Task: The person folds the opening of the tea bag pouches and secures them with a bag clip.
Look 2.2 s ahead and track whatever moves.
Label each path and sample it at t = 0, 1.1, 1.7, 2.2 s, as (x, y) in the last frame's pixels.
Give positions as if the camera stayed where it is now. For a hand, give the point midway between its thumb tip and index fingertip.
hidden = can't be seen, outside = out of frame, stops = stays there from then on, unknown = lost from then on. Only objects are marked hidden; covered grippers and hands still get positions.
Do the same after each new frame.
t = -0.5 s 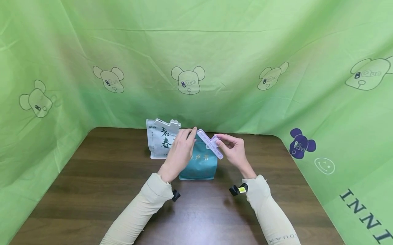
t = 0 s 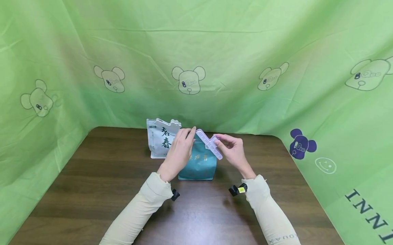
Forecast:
teal tea pouch: (198, 159) (198, 156) (209, 144) (210, 139)
light purple bag clip: (210, 144) (211, 142) (222, 127) (222, 125)
left hand: (206, 133) (209, 133) (221, 122) (223, 120)
right hand: (225, 139) (216, 136) (228, 124) (229, 122)

